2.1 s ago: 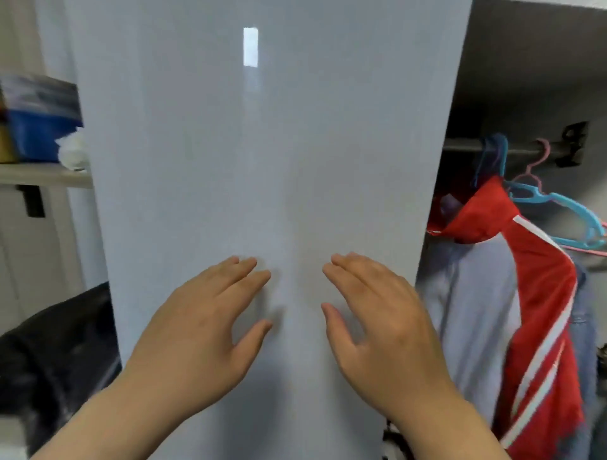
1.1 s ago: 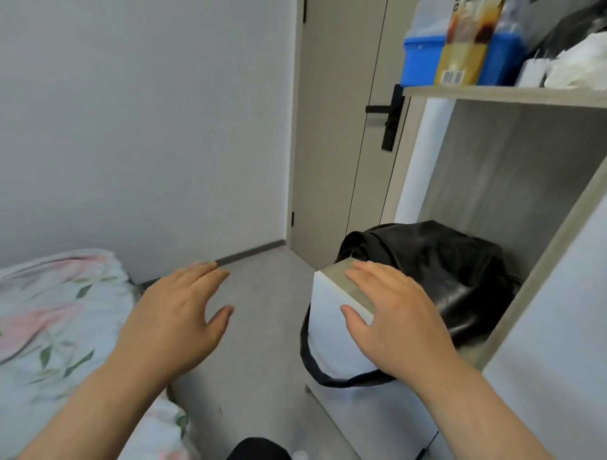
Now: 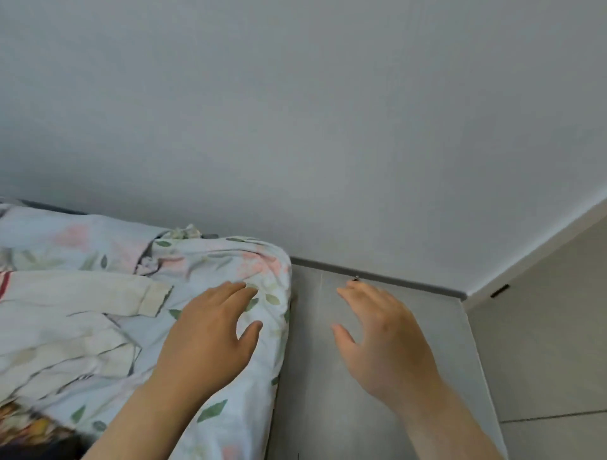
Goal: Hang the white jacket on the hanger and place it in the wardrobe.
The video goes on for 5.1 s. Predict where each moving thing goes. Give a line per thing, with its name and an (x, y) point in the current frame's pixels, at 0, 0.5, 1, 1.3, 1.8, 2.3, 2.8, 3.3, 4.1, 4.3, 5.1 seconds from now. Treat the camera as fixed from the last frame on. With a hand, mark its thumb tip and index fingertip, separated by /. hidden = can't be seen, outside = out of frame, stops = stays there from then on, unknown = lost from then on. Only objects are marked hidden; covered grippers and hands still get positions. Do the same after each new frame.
white zip hoodie with red stripes: (57, 322) (57, 322) (57, 322) (57, 322) (31, 333) (46, 338) (75, 333) (73, 333) (79, 338) (93, 343) (100, 324)
left hand: (253, 332)/(249, 297) outside (3, 339)/outside (52, 333)/(37, 338) (63, 350)/(58, 347) (121, 378)/(110, 375) (66, 336)/(66, 349) (14, 315)/outside (17, 353)/(23, 346) (35, 324)/(46, 337) (44, 321)/(37, 299)
right hand: (338, 338)/(344, 297) (164, 248)/(162, 216) (115, 284)/(105, 270) (102, 301)/(91, 295) (74, 330)/(74, 309) (121, 329)/(115, 334) (130, 308)/(134, 306) (50, 293)/(54, 268) (61, 297)/(53, 294) (74, 296)/(66, 299) (30, 284)/(16, 267)

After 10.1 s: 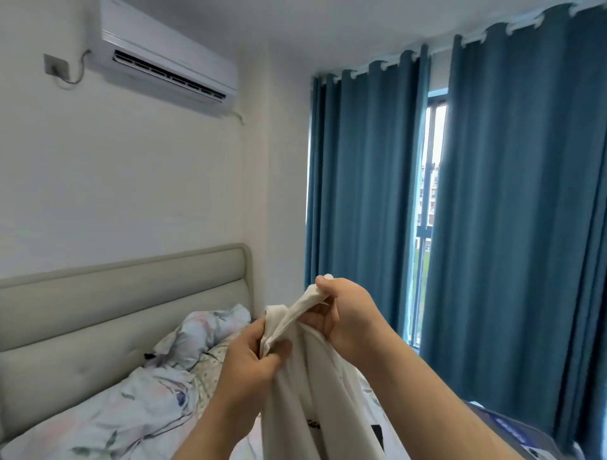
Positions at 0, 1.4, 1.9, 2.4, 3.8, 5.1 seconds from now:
white zip hoodie with red stripes: (308, 394) outside outside outside outside outside
left hand: (291, 346)/(299, 322) outside outside outside outside outside
right hand: (313, 282)/(314, 291) outside outside outside outside outside

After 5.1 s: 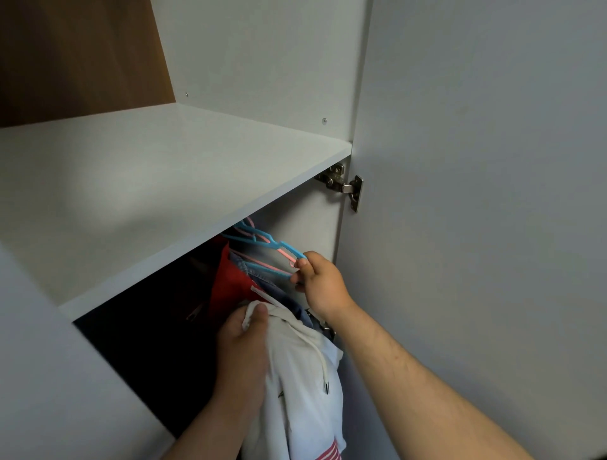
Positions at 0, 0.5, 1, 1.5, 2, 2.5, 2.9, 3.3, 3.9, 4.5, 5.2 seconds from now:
white zip hoodie with red stripes: (299, 384) (295, 428) outside hidden hidden hidden hidden hidden hidden hidden hidden
light blue plastic hanger: (261, 245) (282, 288) (253, 410) hidden hidden hidden hidden hidden hidden hidden hidden
left hand: (260, 306)/(274, 307) (265, 329)/(278, 328) outside unknown
right hand: (302, 260)/(294, 274) (337, 351)/(326, 364) outside unknown

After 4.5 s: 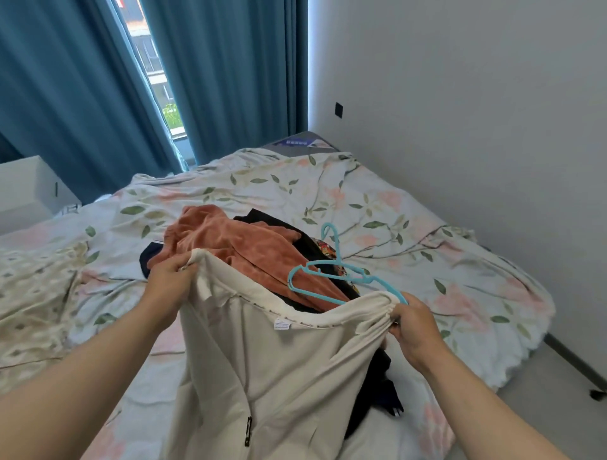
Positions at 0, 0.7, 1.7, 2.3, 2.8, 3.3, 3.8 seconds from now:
white zip hoodie with red stripes: (266, 375) (269, 336) (268, 342) (281, 359) (268, 354) (265, 359) (263, 350)
light blue plastic hanger: (340, 275) (318, 261) (281, 305) (288, 323) (275, 315) (269, 321) (273, 315)
left hand: (195, 265)/(200, 244) (223, 273)/(232, 267) (237, 268)/(247, 265) (281, 318)/(279, 289) (258, 306)/(272, 297) (250, 321)/(247, 301) (251, 310)/(248, 311)
right hand: (395, 321)/(382, 304) (374, 275)/(360, 283) (330, 303)/(323, 315) (364, 321)/(364, 316) (300, 329)/(295, 332) (296, 329)/(302, 316) (294, 319)/(297, 311)

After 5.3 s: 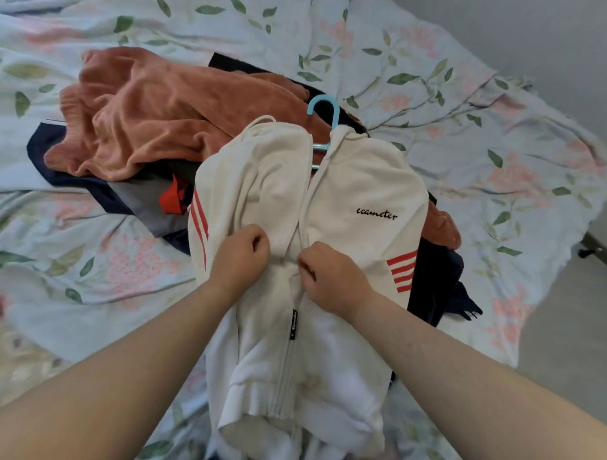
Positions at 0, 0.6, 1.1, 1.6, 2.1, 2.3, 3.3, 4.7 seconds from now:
white zip hoodie with red stripes: (303, 266) (303, 268) (303, 273) (304, 268) (301, 262) (303, 261) (297, 246) (350, 289)
light blue plastic hanger: (324, 145) (324, 145) (324, 145) (324, 145) (324, 145) (324, 145) (324, 145) (406, 208)
left hand: (262, 241)/(263, 249) (283, 335)/(278, 324) (303, 347)/(282, 345) (287, 380)/(268, 375) (308, 322)/(289, 313) (286, 348)/(269, 336) (307, 298)/(286, 296) (360, 224)/(338, 224)
right hand: (304, 267)/(305, 270) (301, 327)/(299, 326) (297, 312)/(298, 305) (295, 269)/(300, 256) (315, 253)/(323, 238) (315, 240)/(323, 225) (315, 165)/(322, 151) (417, 236)/(413, 222)

